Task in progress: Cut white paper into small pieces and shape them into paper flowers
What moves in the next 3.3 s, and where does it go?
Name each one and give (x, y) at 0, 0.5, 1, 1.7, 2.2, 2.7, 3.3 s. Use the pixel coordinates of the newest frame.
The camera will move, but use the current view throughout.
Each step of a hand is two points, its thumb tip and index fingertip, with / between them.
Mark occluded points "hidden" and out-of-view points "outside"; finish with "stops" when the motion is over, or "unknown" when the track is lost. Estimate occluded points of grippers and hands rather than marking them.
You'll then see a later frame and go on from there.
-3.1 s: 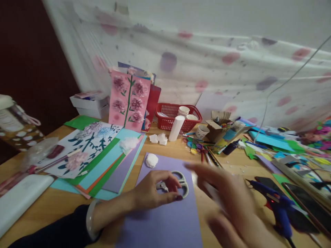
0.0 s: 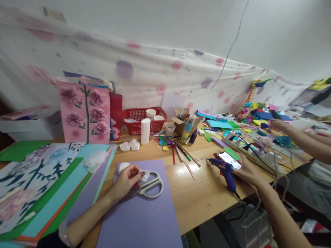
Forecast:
black smartphone: (230, 161) (238, 164) stops

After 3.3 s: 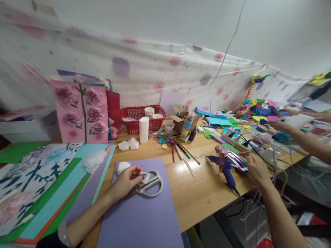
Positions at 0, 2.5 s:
right hand: (247, 154)/(238, 157) (241, 146)/(234, 153)

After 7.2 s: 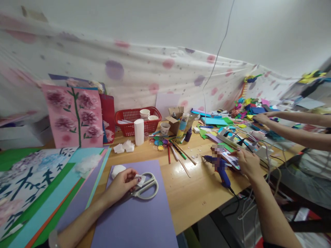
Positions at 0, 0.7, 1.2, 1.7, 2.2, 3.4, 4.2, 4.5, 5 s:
small white paper piece: (140, 180) (139, 178) (132, 171) (135, 171) (129, 166) (133, 177) (135, 174) (136, 177) (138, 173)
left hand: (142, 179)/(138, 179) (141, 176)/(137, 178) (133, 170)/(128, 168) (132, 168)/(133, 166) (129, 167)/(124, 171) (133, 178)/(130, 172) (132, 177)/(131, 178) (135, 180)/(134, 181) (134, 178)/(137, 174)

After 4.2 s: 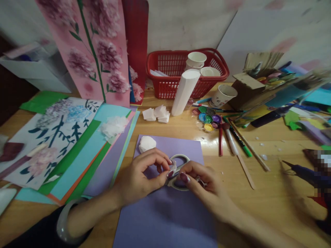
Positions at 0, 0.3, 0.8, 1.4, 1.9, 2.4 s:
small white paper piece: (173, 169) (175, 175) (178, 169) (168, 157) (176, 175) (174, 172)
left hand: (168, 172)/(167, 174) (173, 181)/(171, 182) (172, 176)/(175, 169) (163, 161)/(164, 158) (171, 173)/(176, 173) (166, 167)/(167, 163)
right hand: (181, 176)/(179, 184) (180, 182)/(176, 188) (185, 173)/(178, 181) (184, 167)/(179, 177) (174, 187)/(177, 186) (181, 174)/(180, 184)

